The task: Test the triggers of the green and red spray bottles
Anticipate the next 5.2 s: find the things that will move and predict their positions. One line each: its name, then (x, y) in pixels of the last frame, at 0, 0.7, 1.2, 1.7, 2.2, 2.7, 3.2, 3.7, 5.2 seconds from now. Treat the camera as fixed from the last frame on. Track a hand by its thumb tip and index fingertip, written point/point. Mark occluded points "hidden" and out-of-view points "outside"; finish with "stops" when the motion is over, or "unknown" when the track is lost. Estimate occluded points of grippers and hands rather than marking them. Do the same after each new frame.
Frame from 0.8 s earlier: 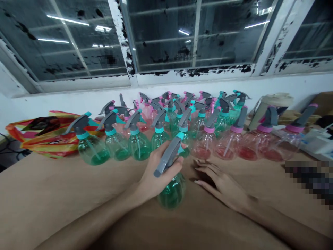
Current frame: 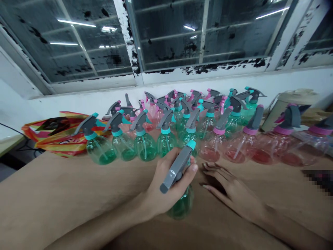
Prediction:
left hand: (195, 166)/(194, 164) (188, 174)/(198, 157) (193, 170)/(196, 160) (189, 170)/(194, 159) (186, 173)/(193, 164) (191, 168)/(192, 161) (188, 168)/(195, 157) (185, 172)/(193, 163) (190, 165)/(193, 158)

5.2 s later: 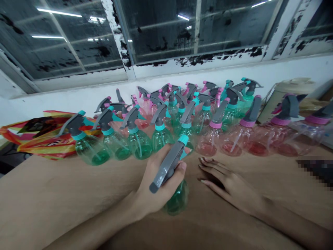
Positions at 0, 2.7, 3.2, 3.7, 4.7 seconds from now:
green spray bottle with grey trigger head: (173, 187) (62, 157) stops
green spray bottle with grey trigger head: (89, 146) (89, 146) (89, 146) (91, 150) (159, 209)
left hand: (185, 163)/(188, 155) (45, 160)/(12, 153) (56, 161)/(34, 153) (90, 146)/(84, 139) (173, 220)/(157, 171)

